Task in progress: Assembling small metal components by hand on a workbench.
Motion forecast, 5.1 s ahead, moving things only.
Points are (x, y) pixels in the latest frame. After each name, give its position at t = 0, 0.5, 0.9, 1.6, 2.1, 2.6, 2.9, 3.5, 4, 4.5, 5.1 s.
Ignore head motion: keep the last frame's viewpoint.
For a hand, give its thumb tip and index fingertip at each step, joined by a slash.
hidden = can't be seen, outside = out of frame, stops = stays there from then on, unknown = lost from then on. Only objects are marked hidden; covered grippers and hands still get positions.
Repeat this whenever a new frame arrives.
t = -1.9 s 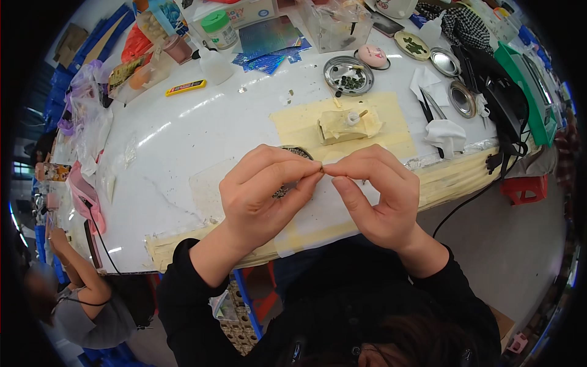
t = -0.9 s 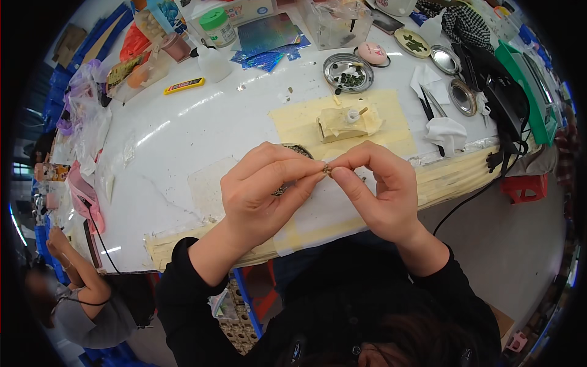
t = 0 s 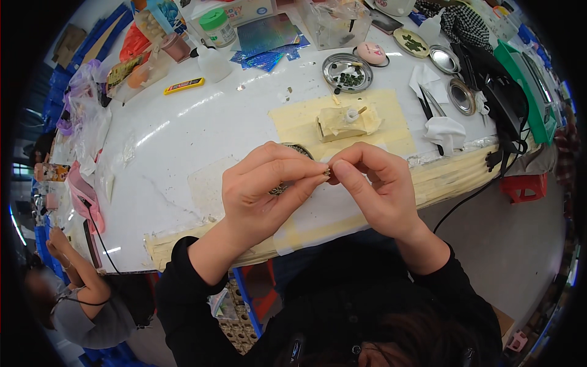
tiny metal component: (328, 172) (326, 169) (326, 169) (329, 174) (329, 174) (358, 163) (357, 166) (357, 166) (357, 166) hidden hidden
tiny metal component: hidden hidden hidden hidden hidden hidden hidden hidden hidden (311, 155) (321, 166)
left hand: (315, 179)/(317, 167) (314, 173)/(317, 162) (313, 174)/(319, 162) (316, 182)/(321, 168) (318, 180)/(324, 169) (292, 153)/(290, 139) (282, 149)/(278, 144) (296, 182)/(302, 172) (297, 179)/(295, 172) (298, 154)/(311, 142) (312, 177)/(316, 162)
right hand: (335, 170)/(329, 171) (336, 172)/(333, 166) (334, 173)/(339, 167) (335, 173)/(332, 173) (334, 177)/(335, 172) (368, 163)/(371, 161) (381, 152)/(386, 152) (375, 160)/(381, 160) (378, 162)/(382, 161) (330, 167)/(329, 153) (331, 169)/(330, 160)

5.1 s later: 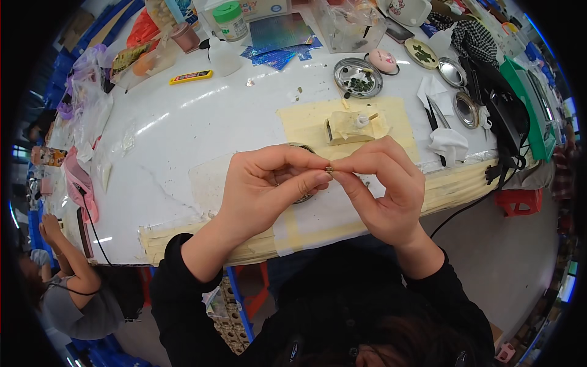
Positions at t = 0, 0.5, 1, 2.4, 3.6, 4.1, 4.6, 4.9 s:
thin needle applicator with yellow handle: (371, 117) (371, 117) (371, 117) (371, 117) (371, 117) (371, 117) (380, 137) (366, 156)
right hand: (339, 172)/(340, 164) (340, 174)/(339, 166) (343, 170)/(328, 161) (340, 170)/(333, 169) (340, 170)/(331, 168) (388, 122)/(390, 116) (387, 134)/(393, 130) (376, 151)/(368, 149)

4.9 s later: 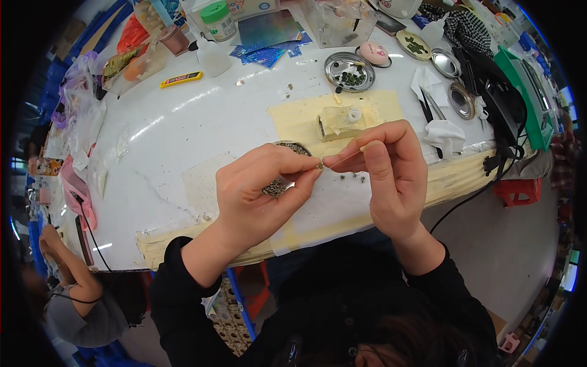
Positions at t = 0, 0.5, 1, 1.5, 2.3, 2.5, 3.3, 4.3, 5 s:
thin needle applicator with yellow handle: (358, 151) (353, 152) (352, 152) (388, 122) (360, 106) stops
tiny metal component: (320, 165) (321, 167) (321, 167) (321, 166) (319, 166) (319, 162) (328, 175) (329, 186) (328, 178)
left hand: (309, 172)/(312, 163) (309, 174)/(313, 164) (309, 174)/(313, 164) (309, 174)/(311, 164) (306, 173)/(311, 161) (308, 169)/(315, 157) (314, 177)/(320, 167) (318, 191)/(320, 181) (315, 186)/(321, 172)
right hand: (368, 146)/(360, 144) (370, 146)/(356, 145) (367, 147)/(357, 144) (396, 117)/(392, 118) (355, 151)/(350, 137) (338, 171)/(328, 159) (332, 179)/(329, 174) (334, 182)/(324, 181) (334, 180)/(325, 175)

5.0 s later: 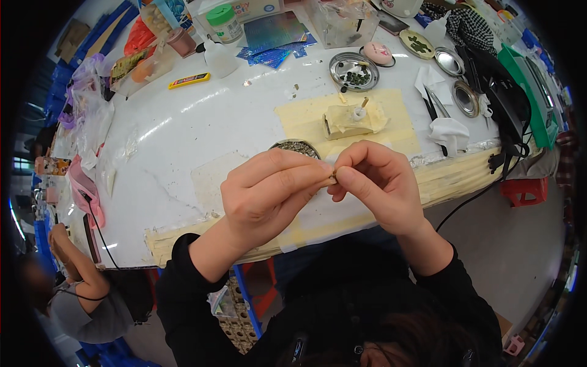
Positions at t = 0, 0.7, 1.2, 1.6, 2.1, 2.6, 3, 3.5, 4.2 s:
right hand: (339, 176)/(331, 172) (340, 174)/(329, 170) (334, 179)/(329, 172) (336, 177)/(339, 171) (333, 174)/(334, 169) (340, 174)/(332, 175) (343, 172)/(328, 177) (341, 170)/(331, 175) (335, 165)/(319, 169)

